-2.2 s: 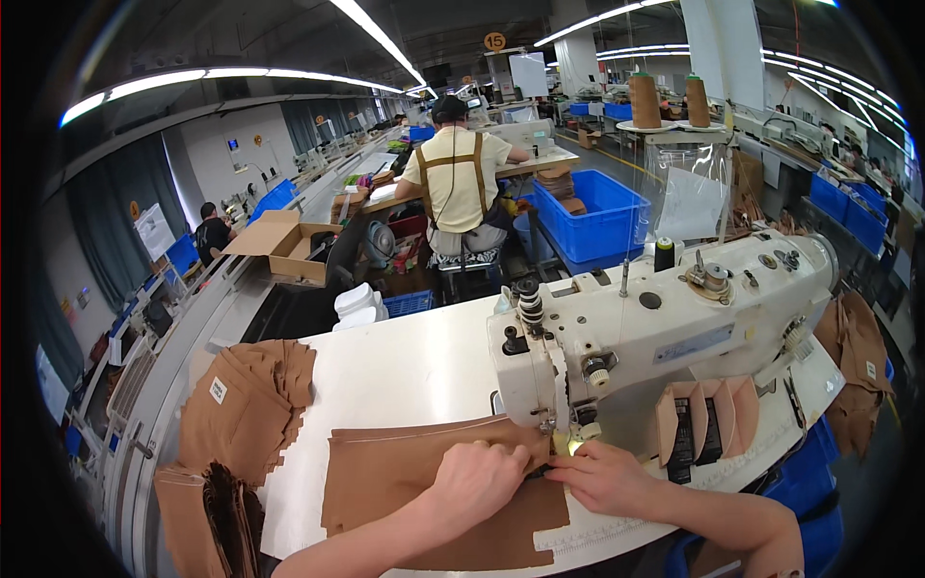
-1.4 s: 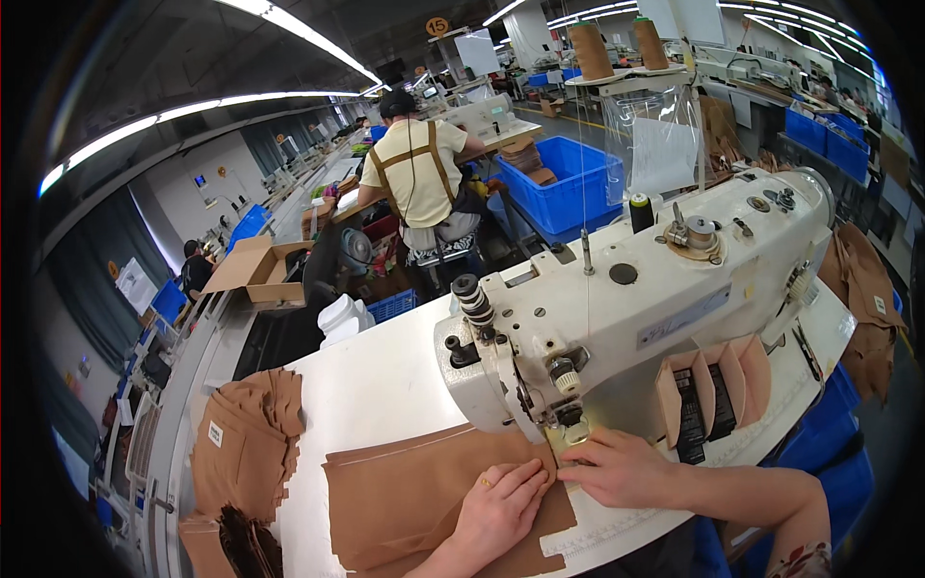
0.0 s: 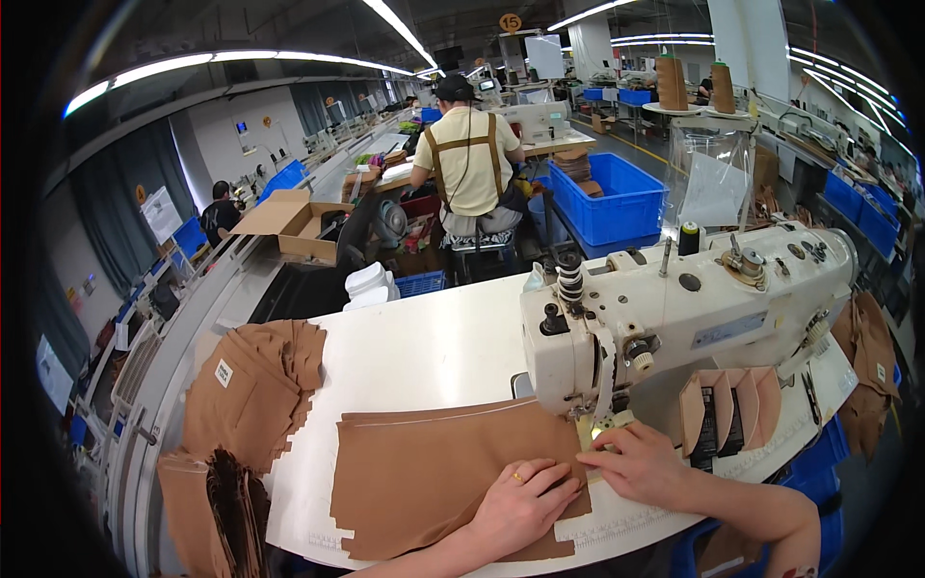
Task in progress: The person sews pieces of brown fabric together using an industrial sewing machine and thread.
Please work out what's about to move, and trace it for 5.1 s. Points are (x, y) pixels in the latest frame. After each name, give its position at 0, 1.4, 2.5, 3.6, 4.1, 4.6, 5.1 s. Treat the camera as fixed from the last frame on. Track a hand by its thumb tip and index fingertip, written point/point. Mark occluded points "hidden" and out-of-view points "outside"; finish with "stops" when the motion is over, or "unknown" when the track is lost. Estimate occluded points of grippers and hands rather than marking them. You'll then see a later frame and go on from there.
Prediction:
brown fabric pouch piece: (451, 480) (448, 451) (434, 417) (504, 510) stops
left hand: (571, 496)/(579, 482) (552, 485)/(564, 471) (544, 440)/(551, 427) (554, 455)/(556, 429) (561, 459)/(564, 429) (558, 459)/(560, 431) (561, 476)/(568, 452)
right hand: (604, 469)/(585, 458) (597, 470)/(580, 463) (584, 493)/(578, 480) (575, 464)/(571, 470) (579, 461)/(572, 441) (582, 456)/(575, 436) (580, 478)/(578, 463)

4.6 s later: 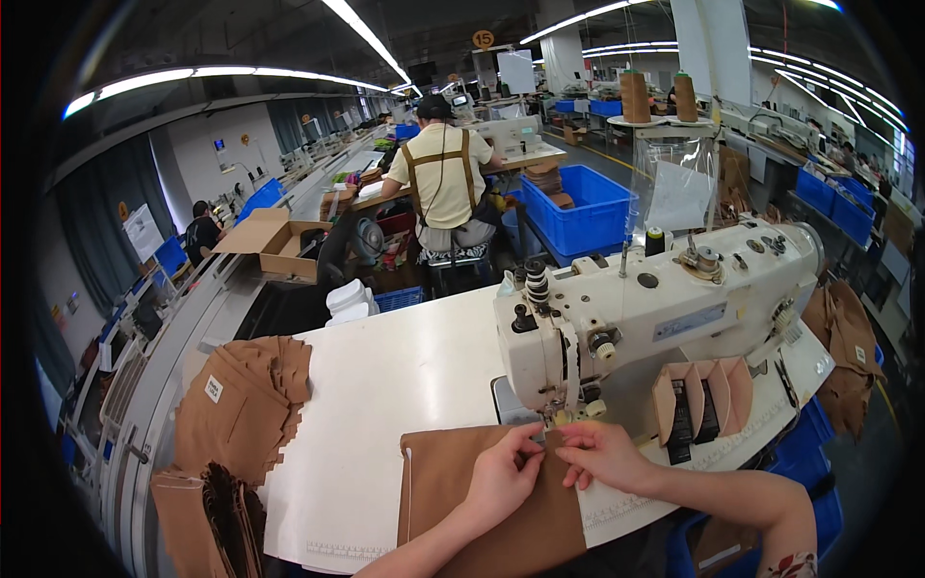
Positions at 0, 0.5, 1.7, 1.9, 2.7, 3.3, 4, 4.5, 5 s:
left hand: (540, 456)/(539, 429) (544, 472)/(549, 448) (542, 447)/(545, 429) (555, 502)/(554, 477) outside outside outside outside outside/(572, 577)
right hand: (562, 451)/(555, 434) (563, 473)/(559, 458) (601, 566)/(594, 562) (592, 552)/(569, 571) (574, 565)/outside (588, 557)/(564, 577) (574, 571)/outside (579, 572)/outside (588, 558)/outside

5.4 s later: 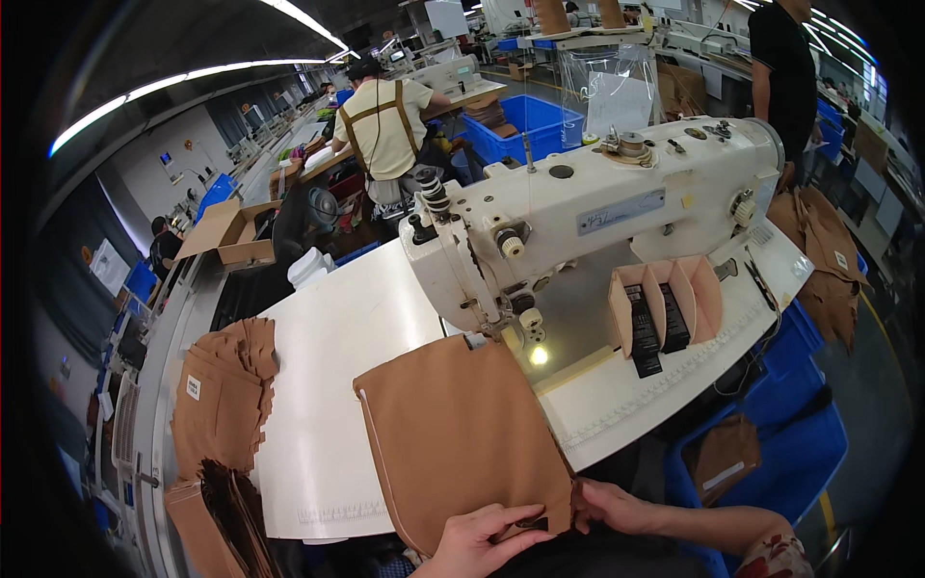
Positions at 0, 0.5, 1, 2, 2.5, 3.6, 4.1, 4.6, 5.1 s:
brown fabric pouch piece: (460, 441) (459, 438) (462, 442) (460, 447) (460, 448) (439, 396) (429, 372) (420, 350) (414, 342)
left hand: (547, 535)/(540, 508) (534, 530)/(530, 518) (543, 541)/(565, 512) (544, 536)/(556, 508) (552, 543)/(568, 510) (532, 476)/(538, 444) (517, 437)/(526, 409) (504, 405)/(512, 383) (500, 406)/(512, 387)
right hand: (580, 490)/(546, 501) (558, 510)/(554, 484) (574, 527)/(563, 524) (566, 506)/(568, 537) (544, 409)/(536, 401) (551, 393)/(520, 383) (551, 391)/(521, 383) (549, 388)/(520, 380) (548, 384)/(522, 377)

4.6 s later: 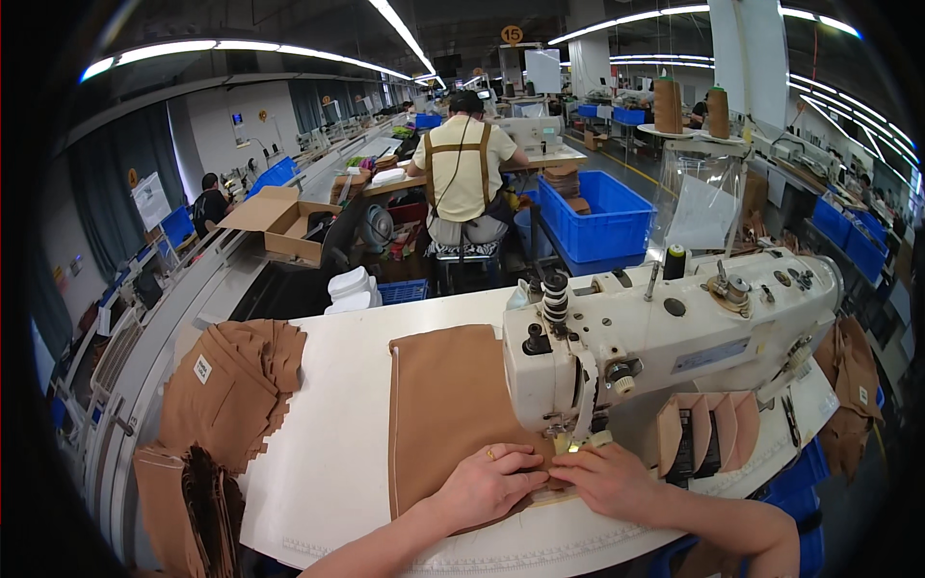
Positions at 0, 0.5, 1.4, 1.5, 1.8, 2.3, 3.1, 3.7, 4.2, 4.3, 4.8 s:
brown fabric pouch piece: (462, 419) (458, 409) (451, 396) (451, 395) (452, 383) (413, 423) (434, 509) (433, 508) (434, 509) (433, 509) (435, 498)
left hand: (531, 492)/(546, 474) (528, 492)/(547, 478) (532, 485)/(545, 470) (531, 482)/(543, 468) (524, 467)/(536, 455) (488, 443)/(485, 426) (528, 473)/(528, 466) (530, 467)/(533, 449) (535, 462)/(531, 449) (536, 460)/(531, 451) (537, 468)/(542, 455)
right hand: (579, 484)/(555, 472) (578, 480)/(556, 469) (575, 483)/(557, 478) (575, 482)/(556, 474) (568, 476)/(552, 461) (557, 505)/(544, 488) (553, 483)/(548, 471) (550, 481)/(541, 459) (552, 478)/(546, 452) (557, 478)/(557, 448) (554, 490)/(554, 472)

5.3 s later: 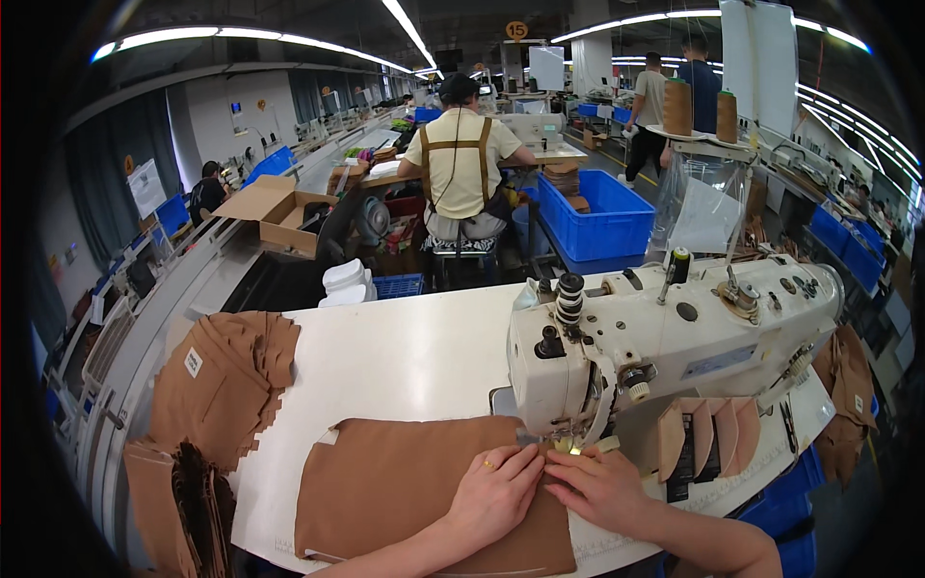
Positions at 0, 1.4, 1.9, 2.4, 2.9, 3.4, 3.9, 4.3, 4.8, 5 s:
left hand: (534, 482)/(542, 458) (517, 557)/(525, 544) (522, 545)/(529, 535) (516, 540)/(516, 529) (526, 526)/(530, 516) (531, 546)/(533, 532) (543, 556)/(548, 543) (540, 559)/(545, 552) (534, 562)/(546, 556) (528, 559)/(535, 541)
right hand: (555, 490)/(556, 471) (556, 508)/(548, 499) (543, 537)/(540, 529) (545, 534)/(541, 526) (538, 526)/(535, 516) (550, 540)/(541, 528) (558, 553)/(555, 541) (578, 541)/(573, 520) (562, 555)/(552, 544) (567, 555)/(560, 543)

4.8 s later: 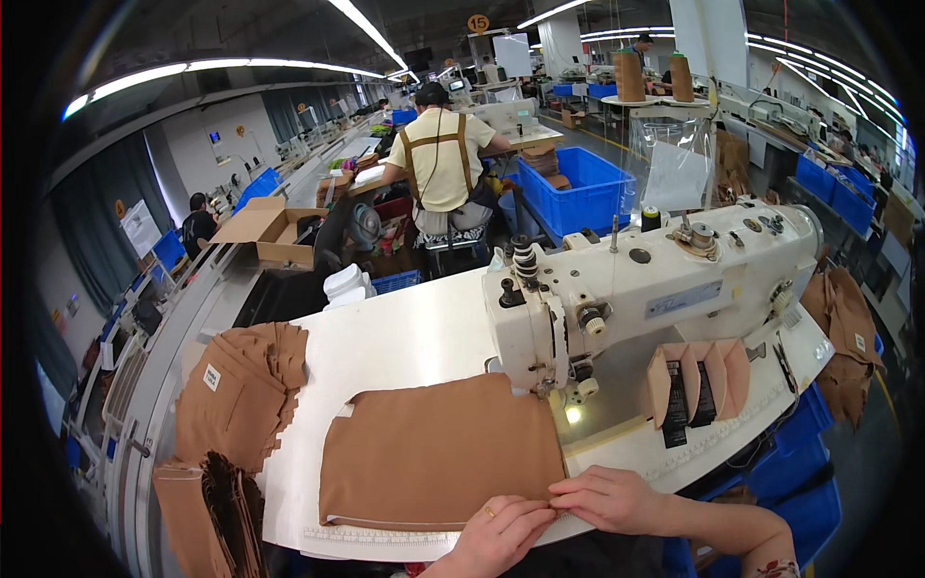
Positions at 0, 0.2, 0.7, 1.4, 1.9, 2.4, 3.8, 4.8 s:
brown fabric pouch piece: (445, 455) (446, 456) (442, 456) (444, 458) (448, 456) (452, 459) (446, 458) (436, 410)
left hand: (545, 520)/(554, 510) (538, 517)/(541, 496) (544, 515)/(542, 478) (548, 517)/(547, 482) (564, 512)/(557, 487) (547, 520)/(559, 503) (546, 533)/(564, 505) (535, 463)/(548, 444)
right hand: (571, 510)/(558, 498) (575, 510)/(566, 497) (574, 507)/(565, 497) (571, 509)/(566, 500) (573, 510)/(571, 498) (577, 503)/(574, 492) (577, 449)/(562, 444) (581, 450)/(560, 440)

